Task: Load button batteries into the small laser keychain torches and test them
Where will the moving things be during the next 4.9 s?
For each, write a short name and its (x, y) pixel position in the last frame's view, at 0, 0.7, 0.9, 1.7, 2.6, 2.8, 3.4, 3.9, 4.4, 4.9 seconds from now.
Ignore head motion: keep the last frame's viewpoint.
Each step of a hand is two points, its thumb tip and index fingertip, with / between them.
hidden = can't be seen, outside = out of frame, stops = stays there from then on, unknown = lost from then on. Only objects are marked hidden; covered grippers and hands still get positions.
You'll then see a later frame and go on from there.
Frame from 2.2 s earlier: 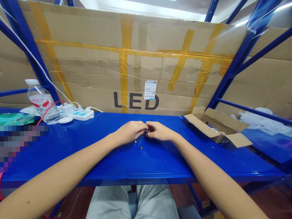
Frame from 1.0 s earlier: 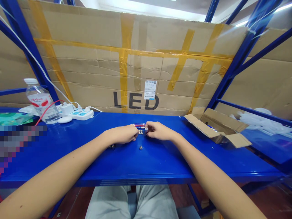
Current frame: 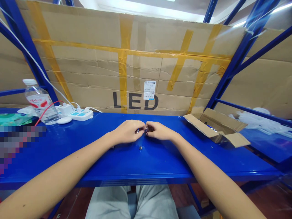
red laser keychain torch: (146, 130) (147, 129) (146, 129) (147, 123) (147, 125) (148, 125) (146, 123) (147, 125) (147, 125) (144, 121)
silver torch end cap: (141, 148) (142, 146) (143, 141) (140, 123) (141, 123) (142, 124) (142, 123) (142, 124) (143, 125) hidden
left hand: (142, 132)/(145, 134) (139, 147)/(144, 148) (141, 141)/(142, 143) (141, 124)/(140, 125) (142, 124)/(142, 124) (143, 124)/(142, 125) (141, 124)/(142, 125) (142, 125)/(142, 125) (143, 126)/(142, 127) (140, 118)/(138, 118)
right hand: (149, 134)/(147, 131) (148, 133)/(147, 132) (149, 133)/(147, 131) (147, 125)/(144, 122) (145, 126)/(145, 124) (145, 124)/(145, 126) (147, 124)/(145, 125) (145, 127)/(145, 125) (145, 127)/(146, 127) (154, 119)/(155, 121)

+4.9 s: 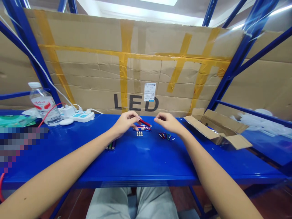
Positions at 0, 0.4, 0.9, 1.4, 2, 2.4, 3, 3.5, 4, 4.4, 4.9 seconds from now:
red laser keychain torch: (145, 122) (134, 123) (139, 125) (140, 127) (141, 127) (141, 129) (141, 129) (143, 122) (146, 126) (149, 121) (148, 125)
keychain clip with chain: (162, 136) (160, 135) (152, 132) (147, 128) (147, 127) (145, 128) (144, 128) (154, 121) (156, 125) (158, 130) (161, 136)
left hand: (140, 119)/(138, 120) (138, 117)/(138, 116) (145, 127)/(144, 126) (145, 126)/(144, 128) (146, 129)/(146, 120) (145, 133)/(146, 119) (145, 133)/(146, 131) (141, 124)/(140, 124) (143, 122)/(145, 119) (133, 109)/(140, 115) (129, 107)/(140, 114)
right hand: (154, 120)/(155, 123) (161, 137)/(161, 136) (154, 137)/(155, 138) (146, 126)/(148, 129) (149, 125)/(150, 127) (146, 129)/(147, 131) (145, 130)/(146, 132) (153, 121)/(153, 123) (145, 125)/(146, 129) (147, 121)/(149, 124) (147, 124)/(151, 127)

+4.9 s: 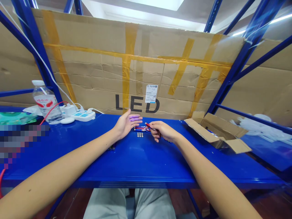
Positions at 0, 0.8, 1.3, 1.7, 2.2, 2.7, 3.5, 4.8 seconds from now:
keychain clip with chain: (162, 137) (166, 140) stops

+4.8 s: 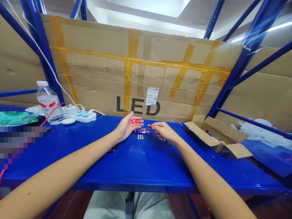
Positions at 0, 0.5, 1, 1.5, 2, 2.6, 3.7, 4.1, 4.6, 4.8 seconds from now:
red laser keychain torch: (151, 127) (148, 130) (145, 126) (141, 123) (140, 128) stops
left hand: (133, 111)/(142, 118) (145, 128)/(147, 124) (142, 125)/(143, 126) (138, 123)/(139, 125) (136, 127)/(138, 127) (138, 128)/(141, 128) (135, 124)/(138, 126) (118, 133)/(118, 134) (116, 139)/(116, 138) (116, 139)/(116, 138)
right hand: (152, 127)/(149, 129) (148, 127)/(151, 134) (150, 129)/(148, 127) (148, 124)/(143, 124) (147, 127)/(143, 128) (148, 130)/(144, 130) (147, 127)/(144, 127) (128, 145)/(120, 145) (122, 153)/(114, 153) (123, 152)/(116, 154)

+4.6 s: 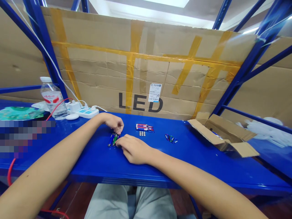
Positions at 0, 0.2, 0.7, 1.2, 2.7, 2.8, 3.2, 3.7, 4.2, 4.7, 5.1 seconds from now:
purple laser keychain torch: (118, 140) (119, 141) (131, 145) (142, 149) (151, 130) stops
left hand: (119, 135)/(119, 134) (119, 135)/(118, 134) (120, 134)/(119, 134) (132, 140)/(131, 139) (137, 133)/(137, 135) (136, 133)/(136, 135) (138, 131)/(137, 133) (146, 128)/(150, 129) (137, 133)/(140, 136) (136, 134)/(140, 137) (135, 134)/(136, 137)
right hand: (124, 148)/(116, 149) (125, 148)/(119, 149) (129, 144)/(125, 145) (147, 148)/(145, 147) (153, 133)/(152, 128) (153, 133)/(151, 129) (149, 135)/(147, 136) (147, 132)/(146, 133) (149, 134)/(146, 133) stops

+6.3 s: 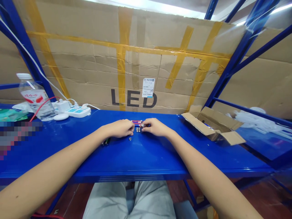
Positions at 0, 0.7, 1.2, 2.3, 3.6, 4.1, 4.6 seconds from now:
silver torch end cap: (130, 139) (130, 139) (130, 139) (137, 122) stops
left hand: (131, 133)/(131, 134) (140, 125)/(145, 124) (133, 132)/(133, 133) (138, 123)/(139, 125) (140, 121)/(139, 123) stops
right hand: (142, 130)/(142, 131) (140, 129)/(140, 129) (142, 127)/(142, 127) (141, 125)/(136, 126) (144, 123)/(143, 122) (141, 123)/(140, 122) (142, 123)/(142, 124)

